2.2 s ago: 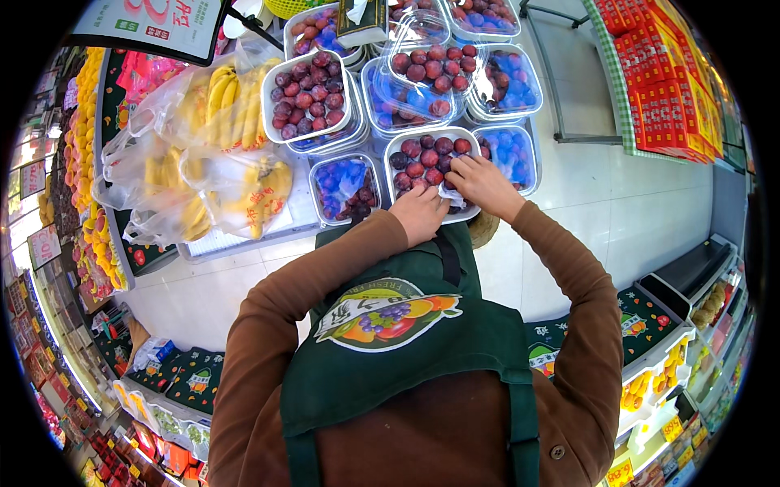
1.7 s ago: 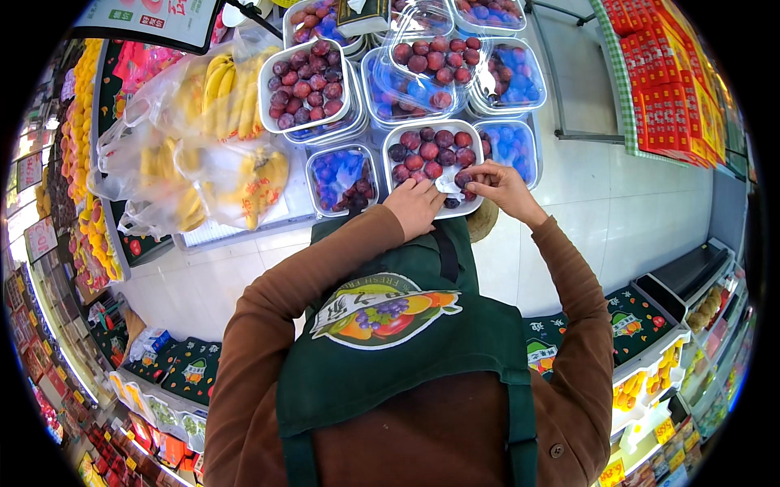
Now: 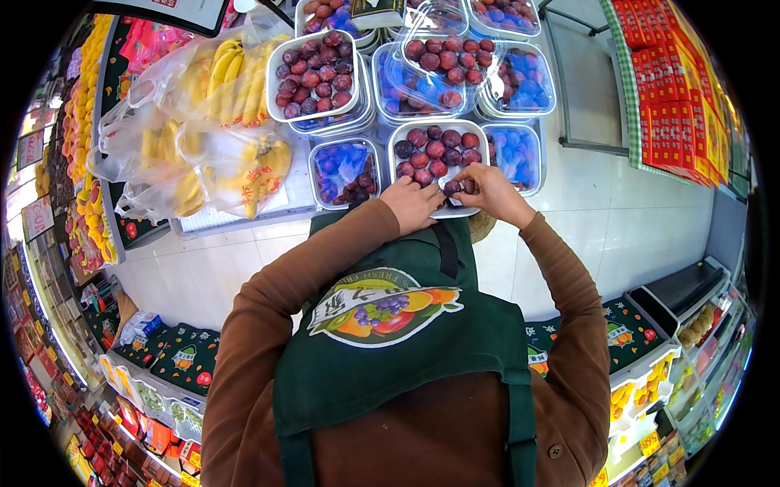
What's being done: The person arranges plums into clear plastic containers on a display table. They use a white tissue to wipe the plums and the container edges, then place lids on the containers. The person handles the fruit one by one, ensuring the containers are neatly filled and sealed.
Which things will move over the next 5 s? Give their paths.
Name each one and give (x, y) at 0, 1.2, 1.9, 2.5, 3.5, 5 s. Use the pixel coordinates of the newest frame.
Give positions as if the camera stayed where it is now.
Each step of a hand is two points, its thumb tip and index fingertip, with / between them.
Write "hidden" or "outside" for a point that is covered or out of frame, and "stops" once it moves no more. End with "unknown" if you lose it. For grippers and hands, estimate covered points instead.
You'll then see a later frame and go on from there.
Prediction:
red plum: hidden hidden (457, 177) (486, 212) hidden hidden
left hand: (429, 223)/(441, 197) (428, 222)/(443, 196) (429, 222)/(442, 195) (426, 222)/(440, 197) (429, 212)/(439, 196) (412, 196)/(420, 167)
right hand: (458, 199)/(460, 182) (449, 171)/(440, 165) (463, 190)/(454, 173) (494, 221)/(481, 204) (446, 193)/(443, 177) (445, 192)/(440, 180)

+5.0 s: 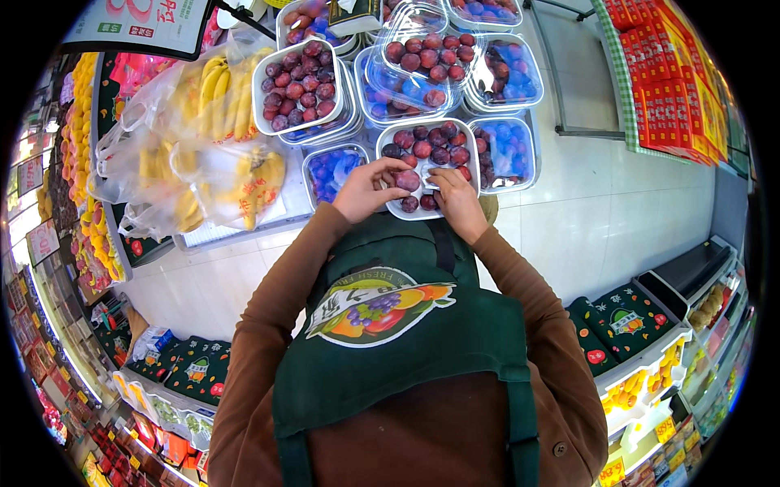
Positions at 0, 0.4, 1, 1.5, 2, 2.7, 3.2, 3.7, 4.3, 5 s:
white tissue: (425, 178) (415, 183) (417, 178) (426, 180) (461, 172) (418, 188) (420, 195) (449, 172) (481, 187) (480, 188)
left hand: (403, 198)/(409, 168) (390, 185)/(398, 167) (395, 190)/(399, 166) (403, 190)/(406, 165) (421, 188)/(415, 168) (413, 166)/(408, 148) (412, 169)/(424, 148) (418, 171)/(424, 151) (431, 194)/(452, 180) (434, 184)/(443, 174)
right hand: (438, 191)/(431, 179) (430, 189)/(423, 177) (430, 191)/(420, 189) (444, 184)/(426, 177) (468, 171)/(458, 165) (432, 195)/(420, 181) (428, 197)/(418, 188) (460, 173)/(448, 165) (493, 186)/(483, 176) (491, 188)/(483, 177)

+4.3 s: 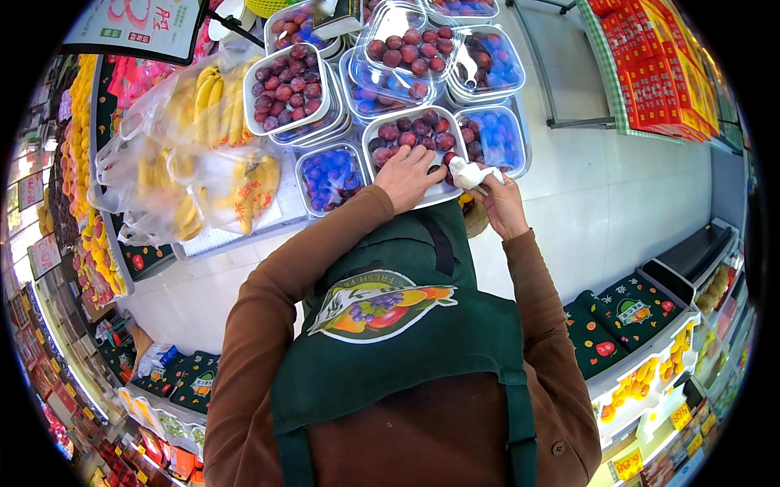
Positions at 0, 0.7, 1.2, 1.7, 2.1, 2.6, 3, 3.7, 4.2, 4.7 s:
white tissue: (470, 174) (470, 175) (470, 171) (468, 168) (504, 201) (505, 217) (445, 189) (450, 160) (451, 151) (441, 157)
left hand: (422, 186)/(441, 170) (424, 175)/(432, 165) (408, 146)/(406, 124) (412, 183)/(419, 180) (396, 158)/(397, 134) (398, 156)/(405, 133) (418, 186)/(430, 157) (401, 164)/(409, 155) (406, 152)/(419, 145) (405, 148)/(413, 151)
right hand: (482, 173)/(473, 164) (481, 174)/(473, 165) (483, 170)/(473, 161) (484, 167)/(473, 159) (517, 193)/(503, 185) (519, 209)/(511, 202) (476, 175)/(468, 174) (498, 165)/(485, 154) (492, 115)/(448, 128) (463, 160)/(453, 140)

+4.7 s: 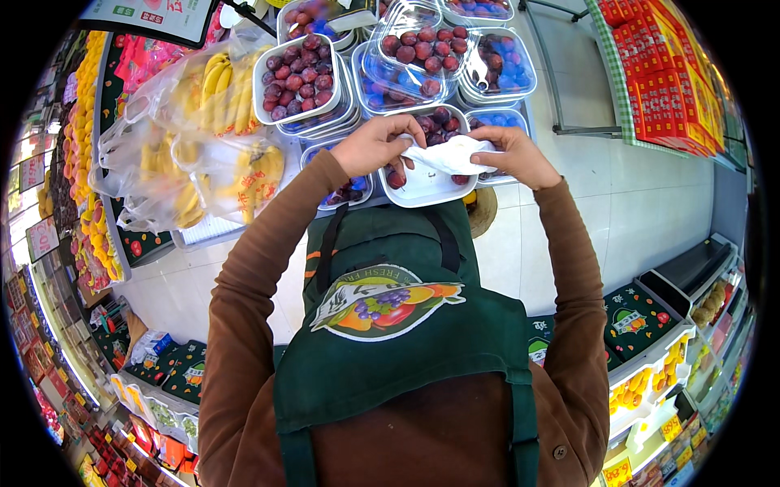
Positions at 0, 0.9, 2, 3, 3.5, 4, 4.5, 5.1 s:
white tissue: (451, 156) (429, 159) (429, 182) (422, 185) (499, 190) (505, 244) (508, 219) (461, 236)
left hand: (415, 145)/(423, 148) (415, 176)/(416, 172) (424, 193)/(425, 181) (396, 170)/(392, 156) (440, 189)/(440, 167) (502, 249)/(504, 241) (512, 216)/(514, 207) (439, 222)/(446, 216)
right hand: (472, 160)/(463, 139) (439, 174)/(436, 169) (433, 192)/(432, 180) (427, 193)/(419, 178) (505, 183)/(497, 164) (507, 246)/(509, 231) (504, 241)/(509, 238) (460, 242)/(459, 243)

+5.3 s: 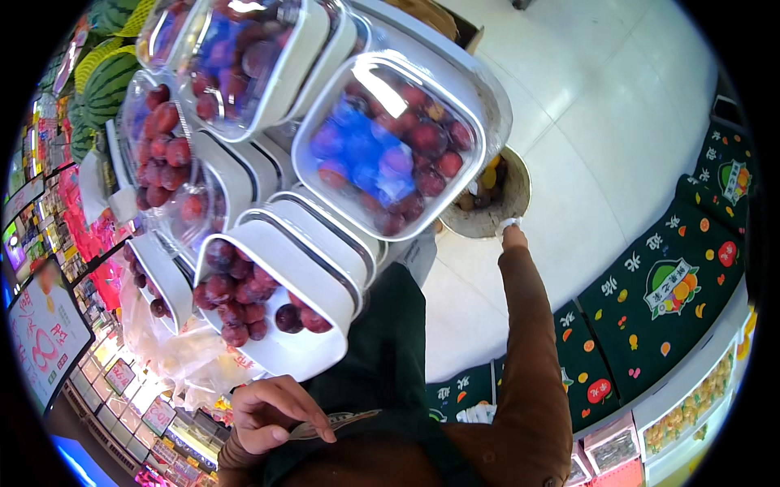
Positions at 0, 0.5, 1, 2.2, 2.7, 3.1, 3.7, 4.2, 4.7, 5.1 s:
white tissue: (509, 224) (520, 258) (328, 429) (501, 207) (421, 409) (331, 382) (321, 316) (301, 297) (339, 315) (413, 265)
dark purple plum: (289, 318) (289, 318) (289, 318) (289, 318) (289, 318) (289, 318) (294, 297) hidden hidden hidden
left hand: (283, 431)/(297, 411) (303, 384)/(304, 366) (246, 452)/(231, 356) (279, 376)/(253, 360) (397, 426)/(391, 393) (331, 377)/(333, 340) (316, 317)/(300, 297) (298, 342)/(295, 337) (326, 302)/(323, 293) (400, 367)/(402, 351)
right hand: (505, 230)/(505, 229) (538, 293)/(524, 269) (428, 445)/(376, 400) (515, 223)/(512, 213) (447, 404)/(425, 399) (347, 409)/(311, 392) (346, 324)/(318, 310) (322, 300)/(296, 287) (365, 319)/(335, 308) (441, 270)/(418, 251)

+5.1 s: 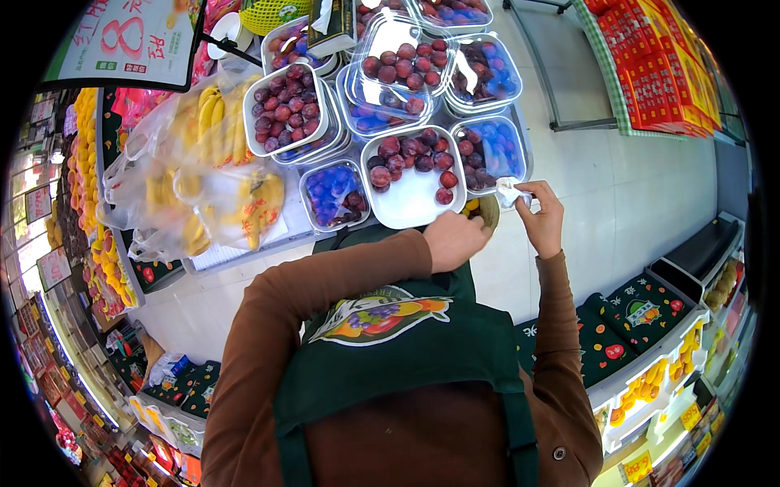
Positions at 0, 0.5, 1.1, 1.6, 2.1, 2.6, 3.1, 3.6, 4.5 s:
white tissue: (511, 192) (494, 200) (428, 209) (456, 202) (488, 178) (441, 197) (432, 187) (451, 178) (434, 184)
red plum: (445, 196) (445, 192) (447, 179) (447, 179) (433, 190) (419, 202) (415, 194) (427, 193) hidden
left hand: (465, 241)/(469, 234) (432, 206)/(450, 194) (399, 207)/(413, 192) (410, 215)/(414, 194) (430, 200)/(431, 192) (413, 209)/(418, 191) (417, 210)/(411, 165) (423, 208)/(421, 165) (417, 197)/(422, 181)
right hand: (518, 199)/(518, 188) (504, 206)/(504, 194) (435, 210)/(431, 203) (466, 209)/(460, 205) (498, 189)/(490, 178) (444, 197)/(444, 194) (438, 196)/(437, 171) (453, 178)/(445, 169) (448, 191)/(443, 180)

